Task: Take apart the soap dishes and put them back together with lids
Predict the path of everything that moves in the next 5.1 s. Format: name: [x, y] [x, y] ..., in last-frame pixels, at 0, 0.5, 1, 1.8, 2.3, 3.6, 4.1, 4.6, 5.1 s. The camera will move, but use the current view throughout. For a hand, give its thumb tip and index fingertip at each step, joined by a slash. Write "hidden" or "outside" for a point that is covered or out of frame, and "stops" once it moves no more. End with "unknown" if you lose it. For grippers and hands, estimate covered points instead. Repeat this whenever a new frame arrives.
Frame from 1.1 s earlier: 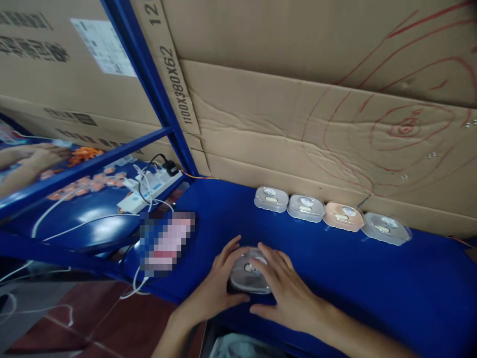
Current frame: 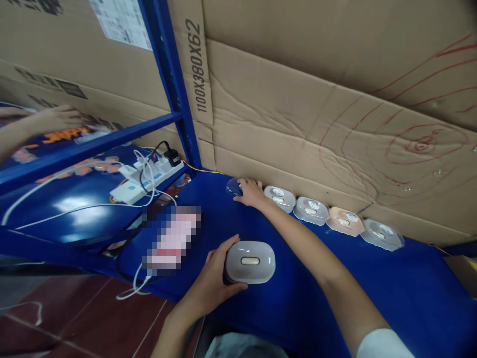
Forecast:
gray slotted soap tray: [250, 262] [244, 262] [245, 261] [233, 209] [237, 210] stops
cream soap dish base: [250, 262] [248, 260] [250, 259] [256, 264] [251, 254] [231, 241] stops
clear lid with sticker: [279, 196] [279, 196] [279, 196] [279, 196] [279, 196] [284, 227] [298, 241] [303, 242] [297, 245]
gray slotted soap tray: [279, 201] [279, 201] [279, 201] [279, 201] [279, 201] [284, 231] [298, 246] [302, 246] [297, 250]
cream soap dish base: [279, 201] [279, 201] [279, 201] [279, 201] [279, 201] [285, 233] [298, 248] [302, 249] [296, 253]
left hand: [240, 282]/[237, 238] [238, 278]/[241, 242] [244, 277]/[240, 236] [245, 284]/[249, 259] [238, 268]/[246, 247] [296, 264]/[300, 264] [287, 255]/[296, 253] [282, 257]/[296, 254] [282, 261]/[296, 260]
right hand: [234, 194]/[237, 184] [244, 281]/[235, 242] [255, 286]/[244, 246] [230, 226]/[233, 205] [277, 253]/[272, 237] [289, 247]/[286, 227] [304, 264]/[302, 242] [306, 266]/[306, 250] [303, 269]/[303, 252]

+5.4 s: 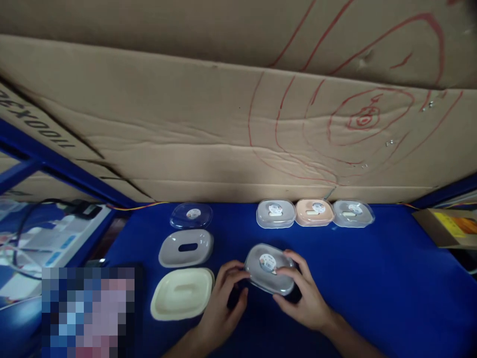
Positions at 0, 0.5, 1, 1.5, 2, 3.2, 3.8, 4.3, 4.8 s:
clear lid with sticker: [270, 266] [274, 273] [273, 273] [270, 276] [270, 282] [273, 277] [228, 222] stops
gray slotted soap tray: [270, 272] [274, 279] [273, 280] [273, 292] [271, 303] [274, 302] [274, 315] [274, 323] [259, 286]
cream soap dish base: [270, 275] [274, 280] [274, 279] [273, 287] [272, 290] [274, 289] [274, 300] [274, 297] [261, 274]
left hand: [243, 287]/[251, 276] [248, 294]/[249, 265] [249, 288]/[248, 266] [253, 293]/[249, 264] [258, 297]/[253, 268] [255, 305]/[249, 264] [263, 322]/[266, 313] [258, 315]/[265, 305] [252, 297]/[263, 294]
right hand: [280, 290]/[277, 272] [285, 298]/[281, 275] [283, 298]/[280, 273] [278, 298]/[275, 277] [274, 294]/[270, 281] [281, 285]/[280, 271] [231, 231]/[228, 216] [255, 276]/[243, 260] [263, 290]/[257, 282]

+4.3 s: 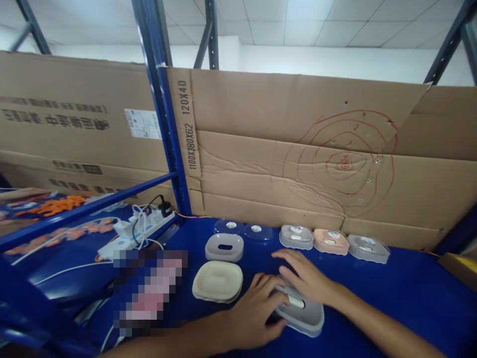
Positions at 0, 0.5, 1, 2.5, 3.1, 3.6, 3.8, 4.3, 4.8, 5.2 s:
gray slotted soap tray: [300, 306] [285, 277] [277, 266] [291, 245] [261, 250] stops
cream soap dish base: [297, 303] [286, 275] [279, 269] [289, 300] [272, 282] [272, 280] [270, 276] stops
clear lid with sticker: [297, 234] [297, 234] [297, 234] [297, 234] [297, 234] [298, 242] [303, 248] [302, 246] [296, 231] [291, 236]
gray slotted soap tray: [297, 240] [297, 240] [297, 240] [297, 240] [297, 240] [298, 249] [303, 256] [303, 257] [305, 273] [305, 273]
cream soap dish base: [297, 239] [297, 239] [297, 239] hidden hidden [298, 250] [302, 257] [303, 257] [305, 273] [305, 273]
left hand: [281, 326]/[289, 308] [276, 300]/[287, 298] [268, 280]/[279, 279] [282, 337]/[285, 292] [271, 311]/[280, 307] [274, 304]/[282, 297] [275, 309]/[281, 302] [276, 307]/[287, 298] [282, 325]/[290, 317] [282, 328]/[287, 321]
right hand: [280, 272]/[271, 257] [285, 302]/[281, 291] [292, 287]/[282, 276] [295, 257]/[295, 253] [276, 252]/[271, 237] [303, 260]/[293, 237] [309, 263]/[298, 239] [304, 260]/[295, 238] [294, 245]/[290, 224] [290, 251]/[286, 231]

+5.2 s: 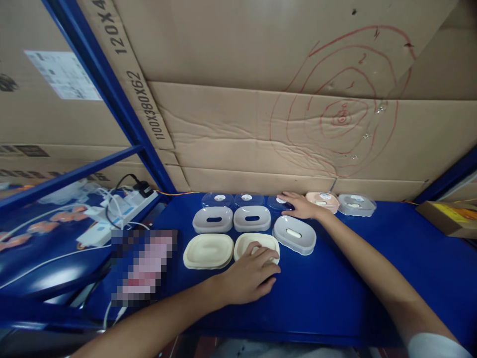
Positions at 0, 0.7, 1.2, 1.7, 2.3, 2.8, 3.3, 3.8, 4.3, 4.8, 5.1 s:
gray slotted soap tray: [294, 234] [293, 235] [287, 254] [297, 241] [288, 220] stops
cream soap dish base: [294, 234] [293, 236] [290, 256] [286, 263] [297, 288] [288, 265] [303, 287] [302, 251] [298, 251] stops
clear lid with sticker: [323, 199] [323, 199] [323, 199] [323, 199] [323, 199] [323, 199] [323, 199] [323, 199] [323, 199] [321, 209] [325, 213]
peach slotted soap tray: [323, 204] [323, 204] [323, 204] [323, 204] [323, 204] [323, 204] [323, 204] [323, 204] [323, 204] [321, 213] [324, 218]
cream soap dish base: [322, 203] [322, 203] [322, 203] [322, 203] [322, 203] [322, 203] [322, 203] [322, 203] [322, 203] [321, 214] [324, 218]
left hand: [275, 280]/[279, 274] [268, 269]/[278, 270] [281, 283]/[269, 222] [282, 288]/[274, 230] [282, 318]/[289, 259] [283, 297]/[277, 241] [277, 279]/[280, 259] [270, 268]/[278, 259] [271, 271]/[280, 260] [271, 275]/[281, 264] [272, 275]/[283, 263]
right hand: [281, 215]/[276, 197] [288, 249]/[278, 216] [299, 283]/[270, 239] [303, 257]/[283, 222] [288, 236]/[275, 215] [296, 288]/[274, 243] [304, 316]/[282, 268] [311, 273]/[300, 266] [313, 238]/[305, 220] [320, 218]/[323, 201] [321, 221]/[324, 203]

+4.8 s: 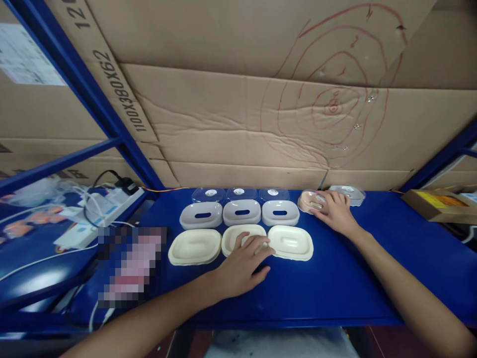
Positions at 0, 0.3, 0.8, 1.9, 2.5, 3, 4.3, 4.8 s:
clear lid with sticker: [313, 201] [317, 205] [284, 261] [311, 203] [305, 195] stops
peach slotted soap tray: [312, 205] [316, 209] [281, 266] [293, 298] [294, 295] [284, 254] [285, 255] [323, 214]
cream soap dish base: [313, 206] [316, 210] [282, 264] [292, 296] [294, 293] [284, 255] [286, 257] [283, 252]
left hand: [264, 267]/[274, 256] [265, 267]/[276, 255] [277, 304]/[272, 231] [275, 344]/[289, 259] [274, 347]/[288, 259] [276, 289]/[267, 224] [273, 294]/[268, 232] [273, 284]/[265, 231]
right hand: [312, 210]/[315, 193] [313, 213]/[316, 194] [295, 301]/[283, 245] [313, 211]/[316, 201] [313, 214]/[304, 206] [292, 292]/[278, 248] [293, 294]/[284, 253] [318, 237]/[319, 207]

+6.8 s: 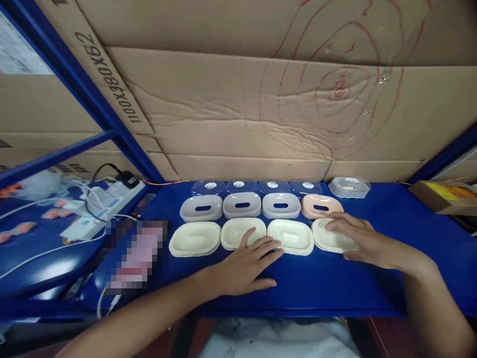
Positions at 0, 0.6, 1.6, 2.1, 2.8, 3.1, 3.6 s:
clear lid with sticker: [350, 185] [350, 185] [316, 225] [287, 259] [329, 202] [351, 191] [339, 190]
gray slotted soap tray: [350, 190] [350, 190] [316, 230] [286, 265] [292, 278] [294, 287] [292, 288]
cream soap dish base: [348, 189] [348, 189] [314, 228] [286, 261] [292, 274] [294, 283] [292, 285]
left hand: [278, 286]/[286, 254] [275, 283]/[284, 253] [273, 277]/[282, 256] [278, 304]/[272, 222] [277, 322]/[289, 247] [274, 329]/[290, 255] [275, 331]/[291, 255]
right hand: [347, 253]/[325, 231] [336, 235]/[323, 212] unknown

